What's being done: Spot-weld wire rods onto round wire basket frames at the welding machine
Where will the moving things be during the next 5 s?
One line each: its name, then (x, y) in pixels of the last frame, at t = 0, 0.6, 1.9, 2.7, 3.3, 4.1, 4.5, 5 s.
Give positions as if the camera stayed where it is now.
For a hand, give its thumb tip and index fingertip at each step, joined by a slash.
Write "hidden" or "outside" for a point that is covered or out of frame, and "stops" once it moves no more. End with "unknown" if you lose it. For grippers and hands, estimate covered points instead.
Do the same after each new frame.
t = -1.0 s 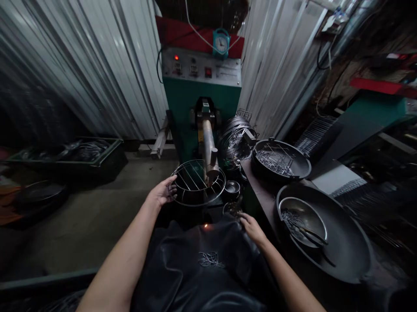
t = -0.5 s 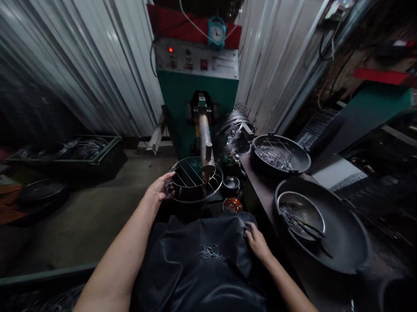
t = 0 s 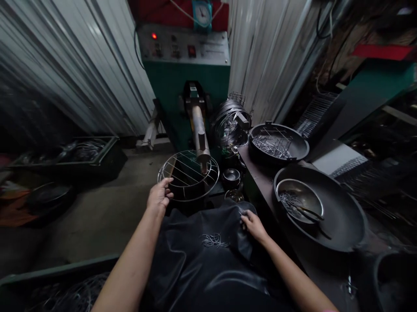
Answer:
round wire basket frame: (188, 175) (193, 176) (194, 169) (194, 169) (196, 169) (192, 170) stops
left hand: (174, 179)/(164, 183) (180, 181)/(171, 184) (182, 173)/(173, 177) (182, 170)/(174, 178) (183, 171)/(175, 178) (182, 175)/(172, 179) stops
right hand: (240, 214)/(242, 215) (208, 192)/(208, 192) (210, 182)/(209, 183) (207, 175)/(207, 177) (235, 192)/(231, 192) (231, 196)/(228, 197) (210, 186)/(204, 186) (209, 184)/(204, 183)

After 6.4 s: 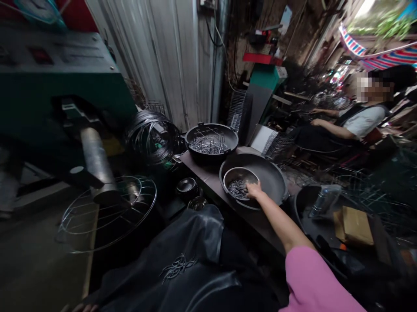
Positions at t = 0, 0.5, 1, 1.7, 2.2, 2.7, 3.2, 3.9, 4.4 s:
round wire basket frame: (109, 212) (109, 212) (109, 212) (109, 212) (107, 208) (96, 221) stops
long dark-handled pliers: (251, 185) (271, 196) (275, 200) stops
right hand: (247, 193)/(246, 184) (274, 198)/(275, 193) (241, 200)/(240, 197) (180, 270)/(178, 264) (185, 261)/(185, 258) (184, 270)/(185, 271) (193, 236)/(190, 238) (200, 227)/(200, 230) (172, 221)/(171, 217)

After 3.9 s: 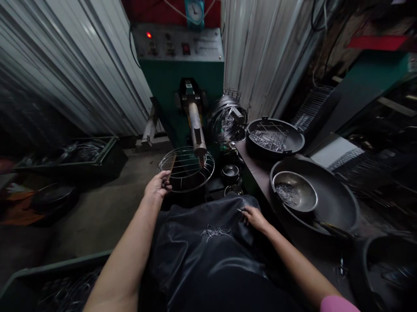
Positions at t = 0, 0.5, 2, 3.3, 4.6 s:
left hand: (171, 172)/(164, 176) (174, 175)/(166, 180) (178, 169)/(170, 173) (167, 163)/(168, 169) unknown
right hand: (241, 211)/(240, 213) (225, 193)/(225, 190) (206, 176)/(205, 176) unknown

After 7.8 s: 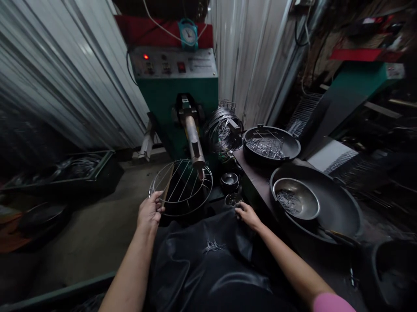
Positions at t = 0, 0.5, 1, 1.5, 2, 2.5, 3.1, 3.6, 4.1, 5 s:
round wire basket frame: (181, 187) (185, 184) (187, 182) (187, 180) (188, 179) (188, 179) (188, 179) (189, 178) stops
left hand: (163, 191)/(155, 197) (167, 188)/(159, 194) (169, 185)/(162, 190) (170, 182)/(162, 189) (170, 182)/(165, 188) (171, 182)/(166, 189) (170, 181)/(167, 186) (172, 180)/(167, 186) (170, 177)/(169, 185) (164, 221)/(161, 220)
right hand: (234, 208)/(234, 208) (205, 195)/(203, 195) (206, 191)/(205, 191) (206, 186)/(204, 185) (206, 183)/(204, 184) (223, 188)/(220, 186) (205, 190)/(203, 190) (205, 186)/(203, 186) (206, 186)/(204, 183) (221, 250)/(220, 244)

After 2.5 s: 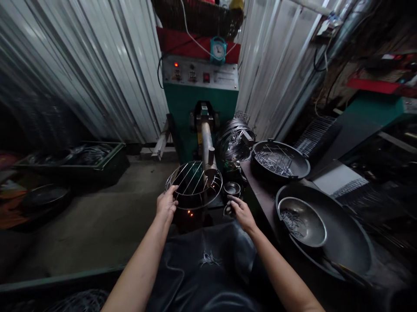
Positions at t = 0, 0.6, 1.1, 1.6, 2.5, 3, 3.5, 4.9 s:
left hand: (179, 185)/(172, 191) (179, 185)/(174, 188) (180, 183)/(174, 188) (179, 180)/(176, 187) (165, 224)/(161, 223) unknown
right hand: (229, 200)/(226, 197) (212, 199)/(208, 198) (212, 195)/(209, 194) (213, 194)/(211, 191) (217, 265)/(217, 259) unknown

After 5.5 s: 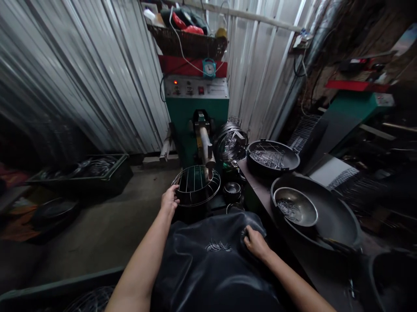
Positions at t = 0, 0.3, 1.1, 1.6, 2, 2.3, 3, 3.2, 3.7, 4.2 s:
right hand: (247, 237)/(244, 235) (237, 210)/(237, 212) (212, 191)/(212, 191) (213, 190)/(213, 191) (213, 191)/(212, 192) (213, 189)/(212, 190) (212, 183)/(212, 184) (215, 182)/(214, 183) (244, 217)/(241, 212) (231, 194)/(229, 193)

